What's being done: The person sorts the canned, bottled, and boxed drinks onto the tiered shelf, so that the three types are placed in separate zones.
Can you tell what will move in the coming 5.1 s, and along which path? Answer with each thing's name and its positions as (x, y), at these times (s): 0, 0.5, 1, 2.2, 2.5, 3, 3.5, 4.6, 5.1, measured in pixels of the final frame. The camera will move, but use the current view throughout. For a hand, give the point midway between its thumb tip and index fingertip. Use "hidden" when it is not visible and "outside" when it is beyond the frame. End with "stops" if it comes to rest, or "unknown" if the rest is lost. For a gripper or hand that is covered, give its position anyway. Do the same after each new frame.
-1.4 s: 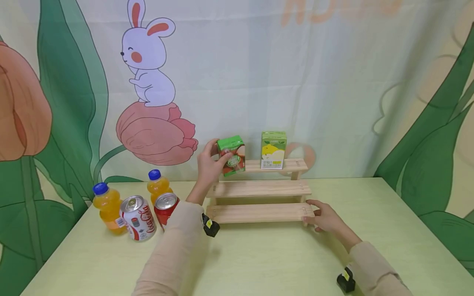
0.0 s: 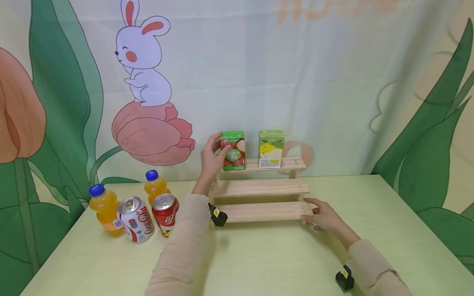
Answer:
left hand: (228, 139) (226, 140) (225, 147) (220, 165) (217, 170) (211, 177) (203, 182) (179, 193) (164, 197)

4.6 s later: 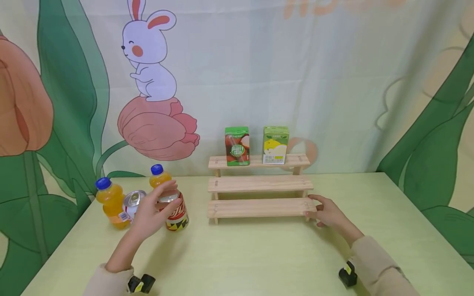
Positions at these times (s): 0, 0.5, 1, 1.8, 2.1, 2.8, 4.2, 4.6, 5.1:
red cola can: (175, 210) (175, 210) (175, 210) (173, 210) (174, 210) (176, 211) (182, 200) (183, 195) (186, 191)
left hand: (184, 187) (169, 191) (167, 194) (175, 194) (178, 194) (181, 195) (185, 185) (187, 182) (189, 178)

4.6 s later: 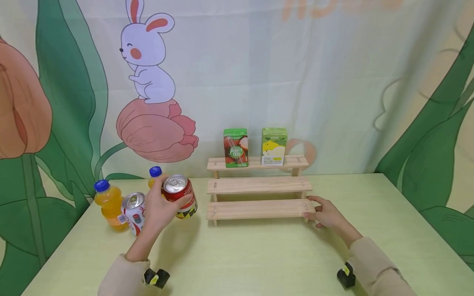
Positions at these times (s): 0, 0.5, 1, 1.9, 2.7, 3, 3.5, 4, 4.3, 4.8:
red cola can: (181, 197) (184, 194) (191, 190) (208, 187) (217, 187) (221, 187) (231, 188) (238, 184) (241, 183) (247, 180)
left hand: (186, 183) (188, 180) (195, 177) (210, 174) (218, 174) (222, 174) (232, 175) (238, 172) (241, 170) (247, 168)

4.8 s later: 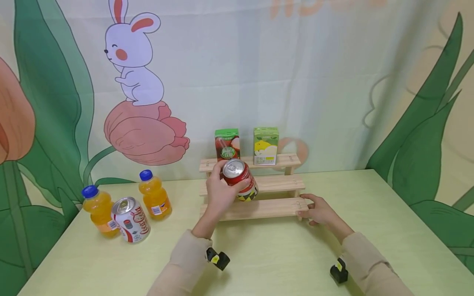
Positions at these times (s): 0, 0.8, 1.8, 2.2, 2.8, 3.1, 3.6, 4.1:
red cola can: (240, 181) (248, 175) (256, 171) stops
left hand: (240, 168) (249, 164) (256, 158) (256, 160) (249, 162) (246, 166) (242, 174) (237, 178)

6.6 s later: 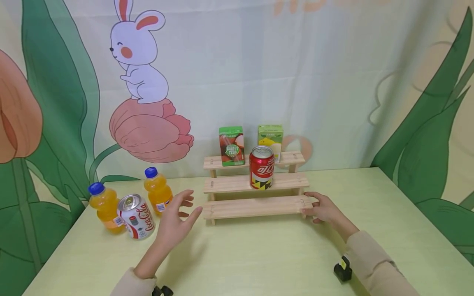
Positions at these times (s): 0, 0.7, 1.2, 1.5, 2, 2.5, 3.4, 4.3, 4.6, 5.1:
left hand: (201, 196) (188, 195) (178, 199) (172, 201) (160, 203) (150, 205) (133, 206) (140, 200) (140, 202) (141, 204)

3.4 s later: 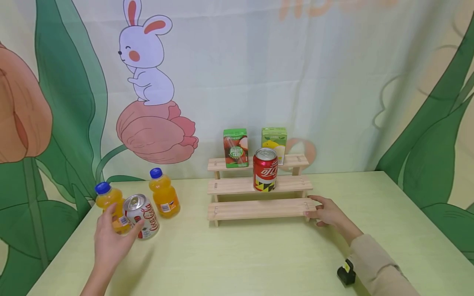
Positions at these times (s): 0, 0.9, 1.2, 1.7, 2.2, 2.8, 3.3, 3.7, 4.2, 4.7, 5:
white Coca-Cola can: (141, 217) (142, 217) (141, 217) (140, 219) (141, 219) (140, 216) (150, 213) (159, 210) (170, 204) (179, 198) (185, 195)
left hand: (138, 206) (144, 200) (145, 202) (145, 204) (145, 204) (146, 200) (157, 198) (166, 195) (177, 190) (186, 185) (191, 183)

